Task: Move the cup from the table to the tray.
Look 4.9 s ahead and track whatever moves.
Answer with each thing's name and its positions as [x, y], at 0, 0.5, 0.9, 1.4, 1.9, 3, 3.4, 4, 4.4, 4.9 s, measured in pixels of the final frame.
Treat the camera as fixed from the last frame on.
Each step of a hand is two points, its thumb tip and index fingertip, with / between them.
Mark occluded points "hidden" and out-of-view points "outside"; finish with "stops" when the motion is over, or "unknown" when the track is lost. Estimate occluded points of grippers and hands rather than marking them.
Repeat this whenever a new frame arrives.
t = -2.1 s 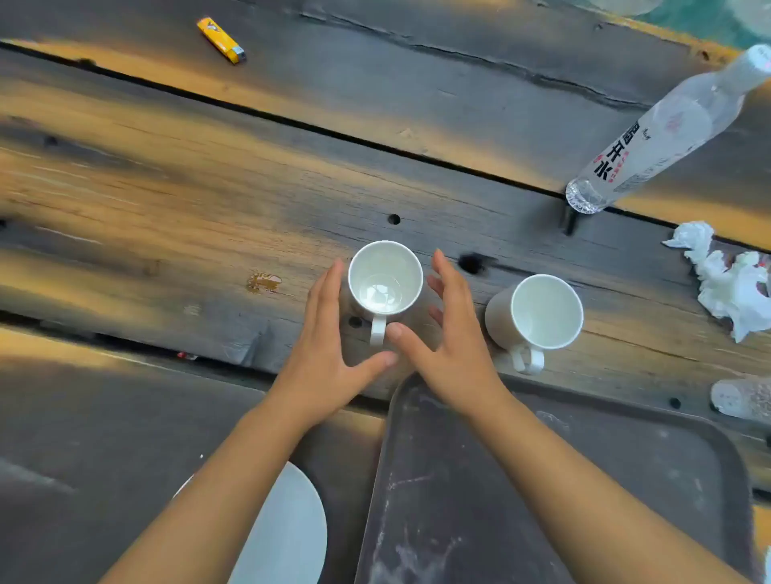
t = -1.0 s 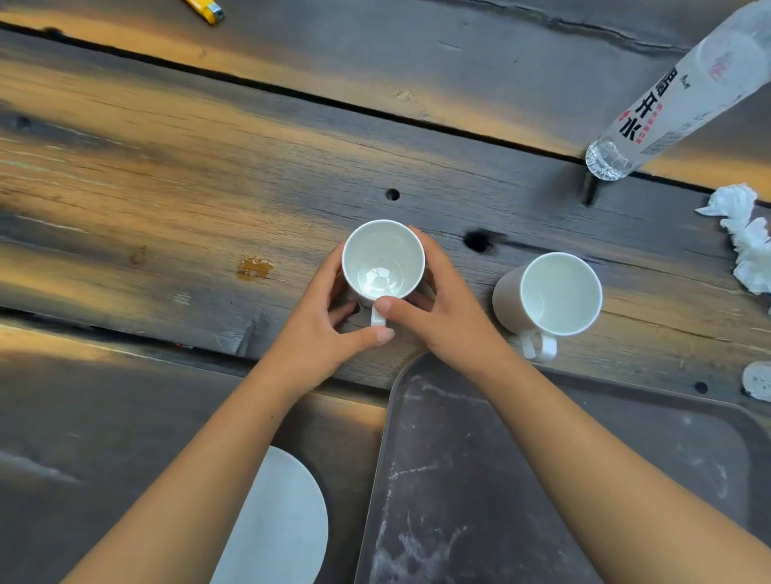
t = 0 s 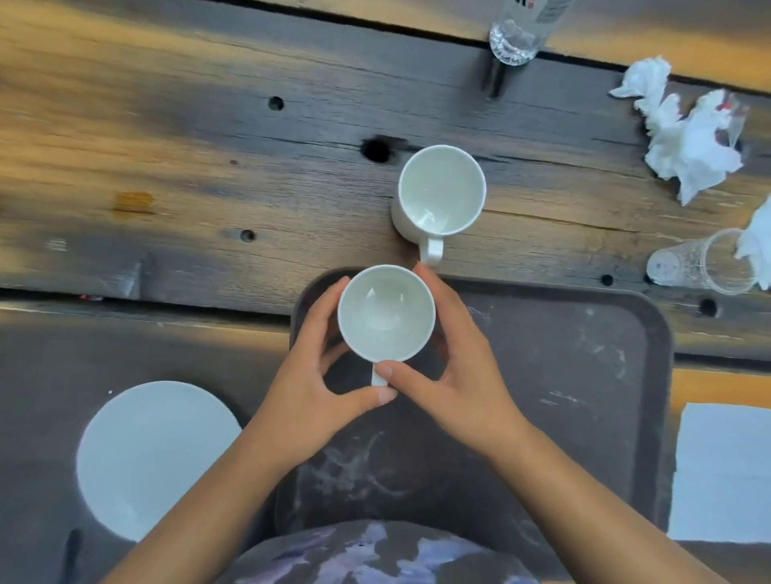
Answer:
white ceramic mug: [387, 315] [402, 326] [403, 334] stops
white ceramic mug: [438, 196] [438, 196] [438, 196] [438, 196] [438, 196] [440, 195] [443, 188] [631, 277] outside outside
left hand: [396, 392]/[356, 284] [408, 395]/[366, 298] [408, 403]/[367, 303] [417, 404]/[367, 289] [415, 368]/[356, 263] [446, 264]/[412, 157] [443, 257]/[427, 160] [591, 380]/[598, 220] outside outside
right hand: [378, 363]/[417, 268] [396, 372]/[427, 282] [398, 380]/[428, 291] [400, 376]/[426, 288] [438, 338]/[451, 270] [444, 234]/[455, 170] [443, 233]/[460, 170] [607, 341]/[643, 216] outside outside

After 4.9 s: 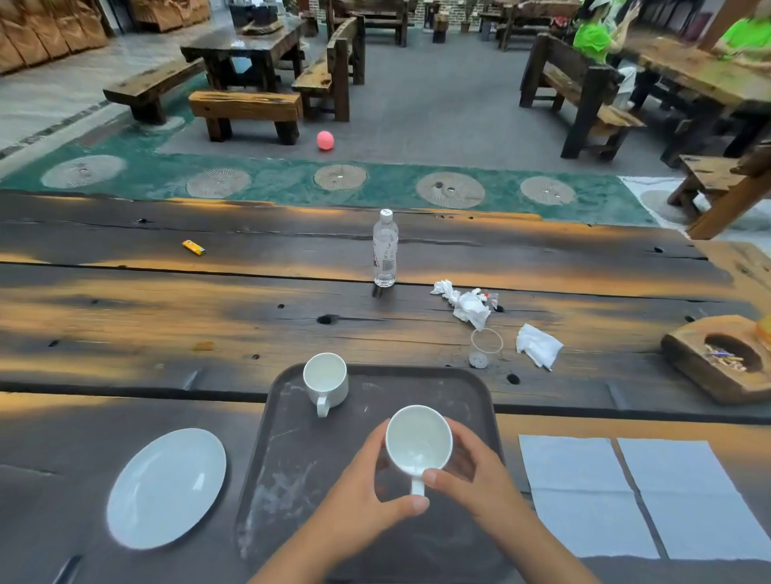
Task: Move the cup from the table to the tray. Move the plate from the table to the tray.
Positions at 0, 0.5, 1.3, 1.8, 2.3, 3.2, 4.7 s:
white ceramic mug: [419, 443] [430, 427] [419, 384] stops
left hand: [428, 500]/[405, 417] [439, 474]/[419, 409] [428, 410]/[411, 370] [431, 402]/[411, 359] [431, 406]/[410, 363] [414, 443]/[398, 412] [120, 535]/[120, 511]
right hand: [423, 480]/[429, 424] [434, 455]/[438, 411] [425, 401]/[427, 372] [429, 394]/[430, 361] [428, 395]/[431, 361] [434, 432]/[436, 414] [211, 480]/[223, 452]

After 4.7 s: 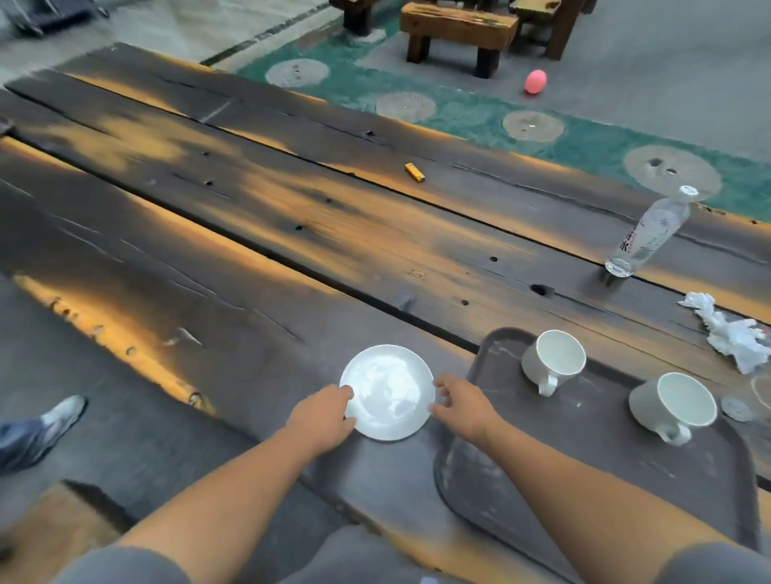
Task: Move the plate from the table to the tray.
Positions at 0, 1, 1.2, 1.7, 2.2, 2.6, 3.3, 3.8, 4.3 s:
round white plate: [388, 393] [387, 397] [390, 398] [424, 417] [490, 459] [515, 470] stops
left hand: [353, 415]/[349, 394] [344, 394]/[333, 403] [345, 394]/[334, 403] [375, 405]/[368, 415] [442, 430]/[436, 438] [468, 435]/[459, 443] [466, 436]/[457, 441] [472, 432]/[469, 439] [469, 431]/[467, 438]
right hand: [430, 405]/[436, 383] [431, 387]/[431, 387] [435, 386]/[435, 387] [477, 413]/[479, 418] [550, 473]/[552, 478] [573, 493]/[579, 498] [570, 488]/[575, 496] stops

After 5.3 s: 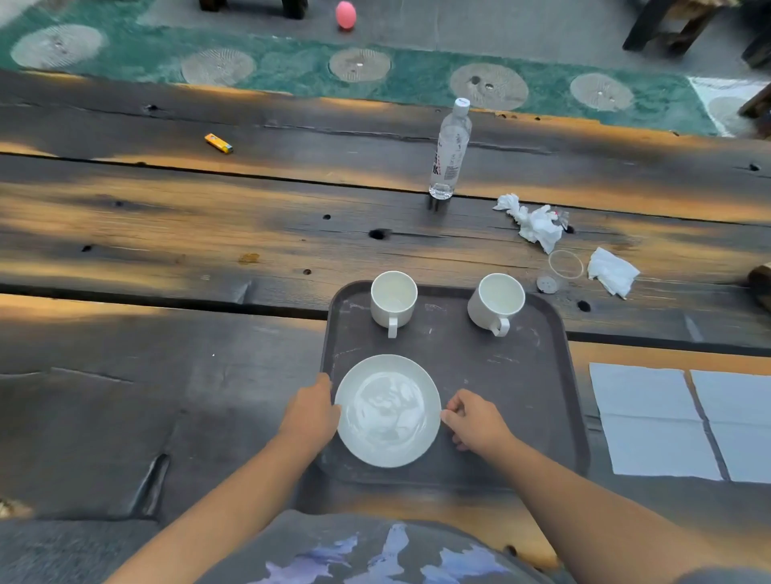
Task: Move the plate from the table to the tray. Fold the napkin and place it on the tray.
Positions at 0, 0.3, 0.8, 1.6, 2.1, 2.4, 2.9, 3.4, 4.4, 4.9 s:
white paper napkin: [651, 418] [651, 418] [651, 418] [651, 418] [651, 418] [651, 418] [648, 421] [653, 422] [707, 405] outside
left hand: [332, 403]/[328, 396] [345, 396]/[340, 391] [404, 389]/[401, 375] [582, 412]/[574, 410] [615, 408]/[609, 402] [616, 414]/[607, 400] [613, 416]/[604, 407] [609, 410]/[607, 413] [647, 398]/[667, 398] outside
right hand: [446, 413]/[453, 417] [455, 410]/[464, 410] [480, 408]/[488, 396] [640, 428]/[638, 420] [701, 421]/[689, 413] [689, 419]/[682, 407] [687, 424]/[683, 416] [695, 418]/[698, 422] [754, 413]/[761, 416] outside

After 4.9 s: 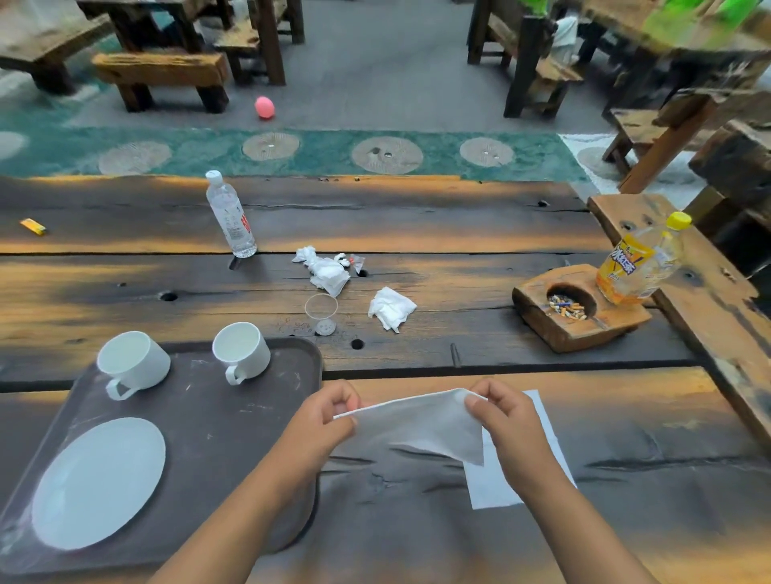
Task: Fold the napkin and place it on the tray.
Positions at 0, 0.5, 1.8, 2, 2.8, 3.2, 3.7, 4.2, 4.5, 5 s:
white paper napkin: [412, 421] [404, 434] [253, 450] [245, 462] [245, 472] [239, 466] stops
left hand: [359, 427]/[351, 420] [348, 419]/[357, 413] [197, 451]/[215, 432] [187, 463]/[207, 451] [181, 476]/[202, 475] [166, 473]/[190, 471] [185, 461]/[198, 448] [284, 462]/[286, 453] [389, 462]/[387, 449] [468, 461]/[462, 450]
right hand: [467, 399]/[477, 415] [462, 400]/[442, 402] [303, 428]/[295, 432] [288, 441]/[283, 444] [285, 452]/[281, 455] [279, 449]/[284, 439] [275, 463]/[286, 436] [330, 462]/[336, 436] [451, 468]/[449, 444] [548, 462]/[542, 442]

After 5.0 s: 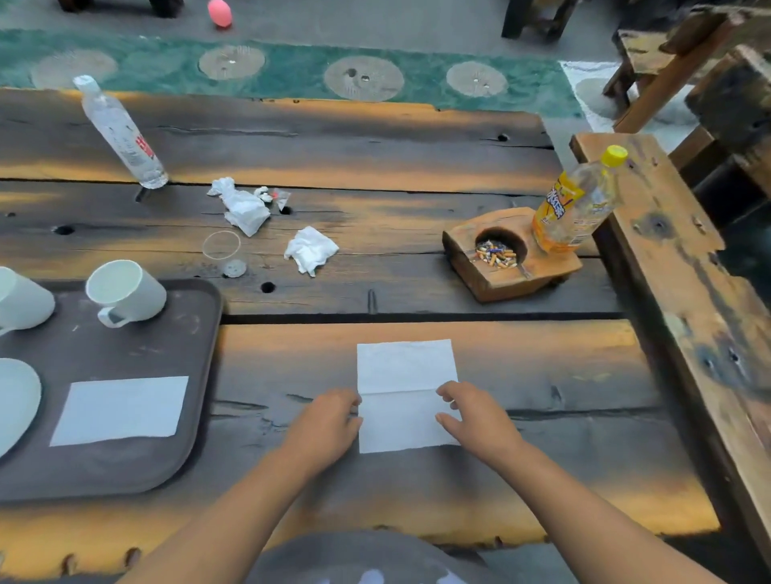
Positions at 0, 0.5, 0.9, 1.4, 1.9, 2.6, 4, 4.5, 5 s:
white paper napkin: [408, 393] [408, 393] [408, 393] [410, 393] [409, 391] [420, 368] [400, 380] [402, 378] [327, 380]
left hand: [357, 410]/[357, 399] [364, 396]/[363, 381] [362, 407]/[360, 389] [361, 406]/[361, 394] [362, 397]/[360, 398] [366, 377]/[368, 374] [333, 353]/[334, 357] [347, 375]/[355, 351] [271, 378]/[286, 360]
right hand: [439, 412]/[440, 392] [451, 396]/[447, 380] [447, 398]/[446, 383] [449, 392]/[447, 383] [449, 389]/[451, 391] [461, 371]/[464, 370] [449, 359]/[435, 348] [453, 357]/[434, 348] [376, 360]/[358, 361]

